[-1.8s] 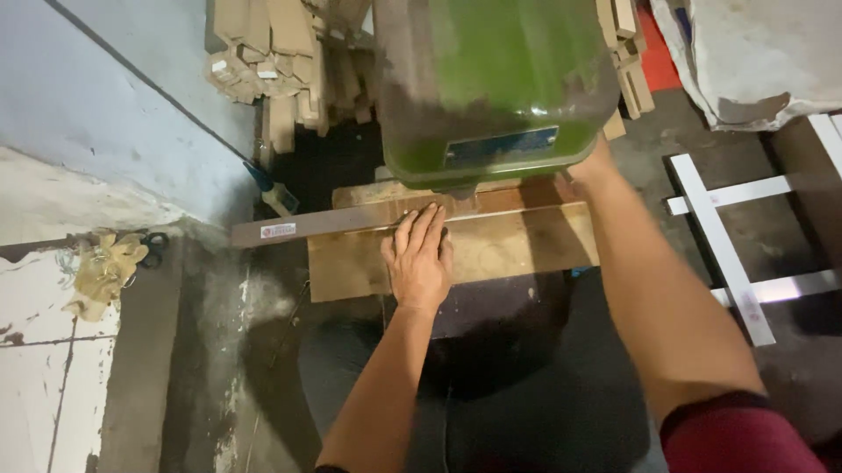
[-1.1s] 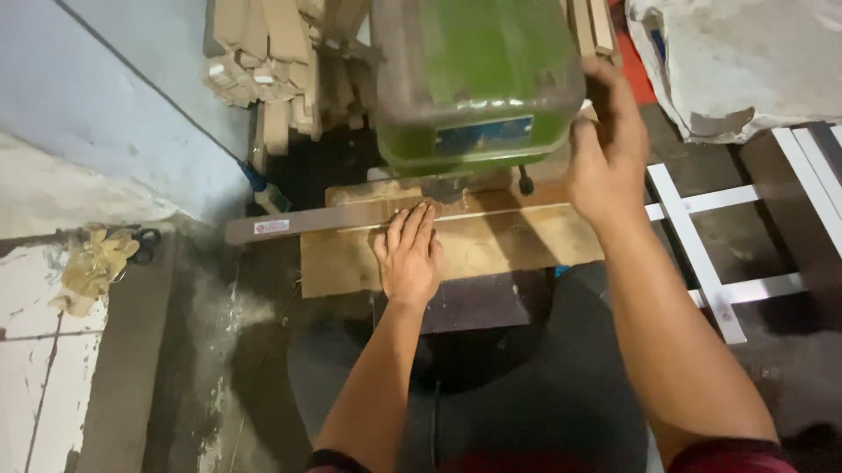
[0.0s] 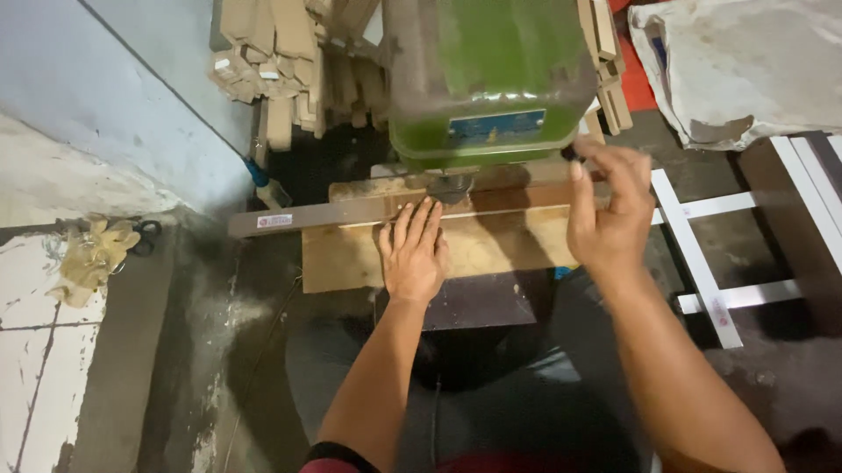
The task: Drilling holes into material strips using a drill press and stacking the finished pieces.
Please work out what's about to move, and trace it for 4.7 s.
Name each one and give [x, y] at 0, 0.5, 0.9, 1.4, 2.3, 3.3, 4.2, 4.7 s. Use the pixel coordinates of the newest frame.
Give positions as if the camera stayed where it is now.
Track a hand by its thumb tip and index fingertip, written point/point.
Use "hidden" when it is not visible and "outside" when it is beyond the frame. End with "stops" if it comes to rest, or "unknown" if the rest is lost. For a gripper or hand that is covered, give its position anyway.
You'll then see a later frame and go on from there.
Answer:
brown laminated wood strip: [350, 212] [349, 213] [349, 212] [350, 213] [524, 200] [519, 193] [521, 194] [411, 209]
drill press feed handle with black knobs: [574, 150] [542, 184] [547, 176] [553, 188] [553, 188] [546, 186] stops
left hand: [440, 235]/[440, 204] [438, 237]/[437, 206] [438, 240]/[437, 208] [251, 221]/[232, 227] [424, 211]/[418, 202] [427, 203]/[428, 192] [426, 209]/[430, 190] [314, 215]/[308, 213]
right hand: [578, 166]/[578, 146] [578, 55]/[579, 41] [539, 175]/[561, 168] [471, 211]/[470, 208] [651, 185]/[657, 193] [553, 183]/[550, 181] [618, 191]/[603, 171] [522, 220]/[525, 210]

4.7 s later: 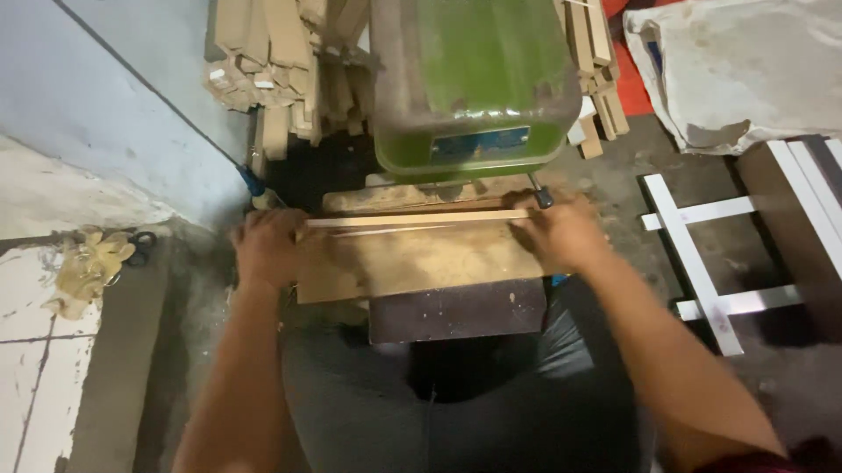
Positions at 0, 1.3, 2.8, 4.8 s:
brown laminated wood strip: [408, 221] [373, 218] [408, 275] hidden
left hand: [311, 227]/[305, 225] [440, 220]/[437, 203] [474, 302]/[497, 286] [688, 352]/[693, 337]
right hand: [519, 232]/[522, 222] [554, 196]/[550, 198] [617, 384]/[614, 332] unknown

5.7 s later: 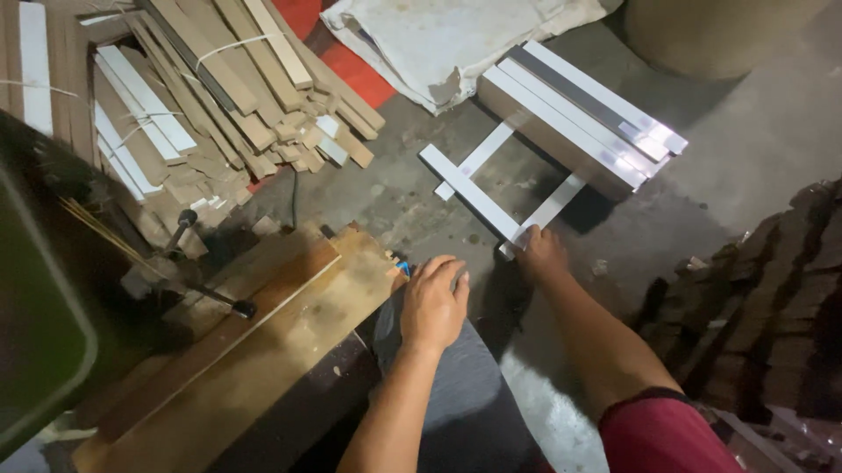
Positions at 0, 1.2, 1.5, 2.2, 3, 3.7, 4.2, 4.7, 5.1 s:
white strip with red label: [479, 201] [312, 317] [238, 333] [231, 323] [232, 320] [219, 333] stops
drill press feed handle with black knobs: [191, 269] [191, 269] [191, 269] [191, 269] [191, 269] [234, 303] [280, 250] [172, 299] [211, 288]
left hand: [464, 274]/[462, 263] [164, 442]/[163, 423] [94, 455]/[102, 450] [96, 434]/[94, 428] [101, 431]/[85, 431] [212, 361]/[204, 349] [209, 360]/[202, 348] [209, 359]/[193, 350] [204, 360]/[190, 351]
right hand: [514, 249]/[530, 236] [409, 229]/[448, 202] [343, 249]/[350, 246] [335, 238]/[339, 236] [340, 235]/[347, 234] [240, 302]/[267, 311] [195, 213]/[193, 215] [151, 304]/[140, 267] [206, 318]/[178, 304]

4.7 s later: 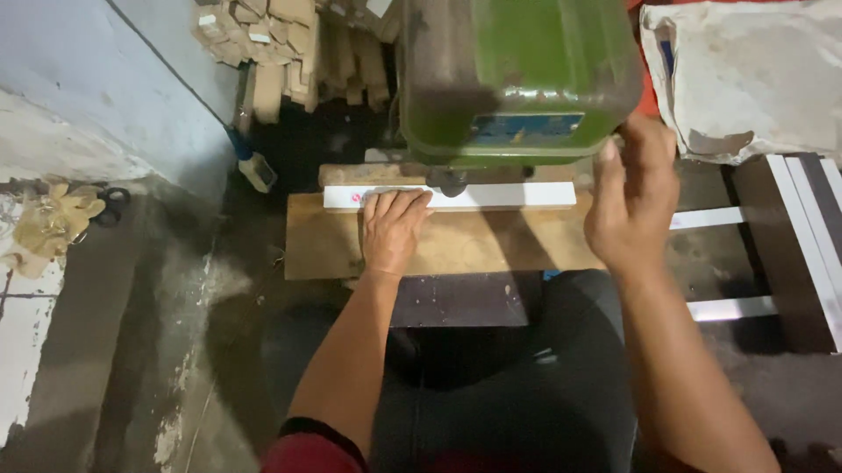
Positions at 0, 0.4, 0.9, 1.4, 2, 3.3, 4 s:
white strip with red label: [450, 196] [450, 197] [452, 194] [451, 196] [452, 197] [506, 196] [506, 192]
drill press feed handle with black knobs: [579, 152] [586, 166] [588, 162] [542, 184] [556, 187] stops
left hand: [433, 210]/[431, 196] [435, 208]/[431, 194] [434, 209]/[430, 195] [416, 212]/[431, 198] [430, 209]/[428, 194] [384, 197]/[385, 194] [438, 213]/[433, 189]
right hand: [613, 147]/[609, 114] [595, 185]/[588, 160] [593, 175]/[590, 156] [623, 74]/[623, 63] [590, 187]/[574, 196] [631, 200]/[624, 201] [581, 190]/[568, 190]

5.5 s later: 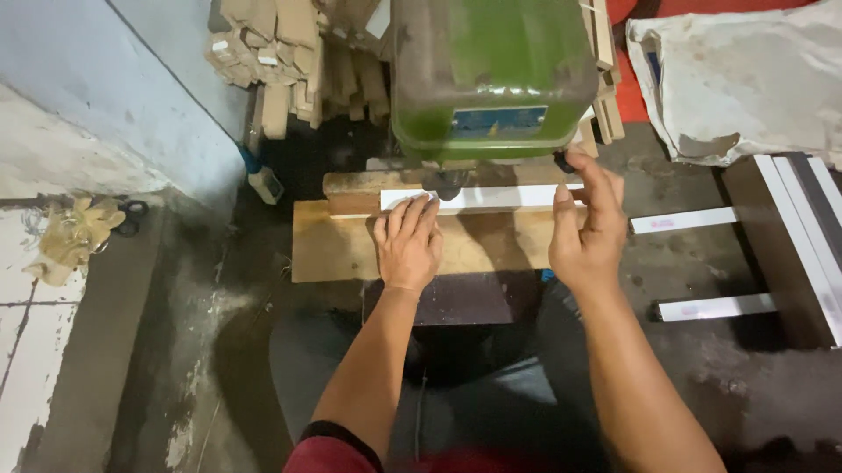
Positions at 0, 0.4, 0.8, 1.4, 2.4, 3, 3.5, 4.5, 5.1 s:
white strip with red label: [503, 197] [502, 195] [501, 198] [504, 197] [550, 197] [547, 193] [543, 192] [545, 206] [546, 205]
drill press feed handle with black knobs: [564, 159] [566, 157] [549, 156] [554, 166] [542, 188] [542, 188] [574, 164] [562, 158] [563, 157]
left hand: [431, 224]/[438, 201] [431, 225]/[439, 202] [433, 226]/[439, 202] [433, 221]/[440, 201] [431, 205]/[434, 200] stops
right hand: [568, 191]/[573, 158] [570, 184]/[571, 156] [595, 112]/[596, 100] [553, 168]/[549, 177] [659, 198]/[650, 206] [580, 181]/[566, 185] [526, 124]/[522, 121] [565, 187]/[572, 156] [567, 180]/[572, 154]

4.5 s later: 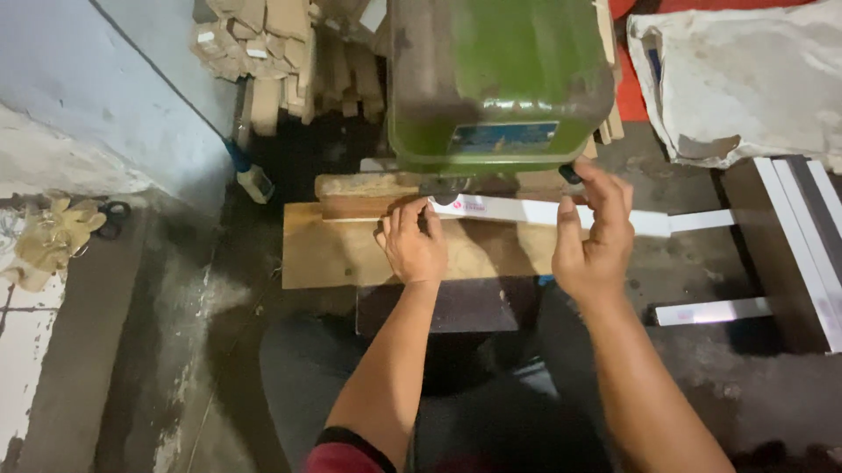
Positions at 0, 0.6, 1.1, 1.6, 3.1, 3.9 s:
white strip with red label: [547, 214] [549, 214] [549, 211] [550, 211] [393, 207] [390, 205]
drill press feed handle with black knobs: [570, 171] [572, 171] [538, 193] [543, 196] [543, 196] [528, 195]
left hand: [430, 208]/[427, 205] [431, 208]/[429, 205] [430, 215]/[429, 214] [431, 216]/[430, 213] [308, 208]/[299, 198] [422, 219]/[421, 205]
right hand: [572, 200]/[580, 169] [574, 194]/[581, 167] [594, 89]/[590, 64] [595, 196]/[585, 210] [505, 212]/[509, 203] [535, 184]/[531, 208]

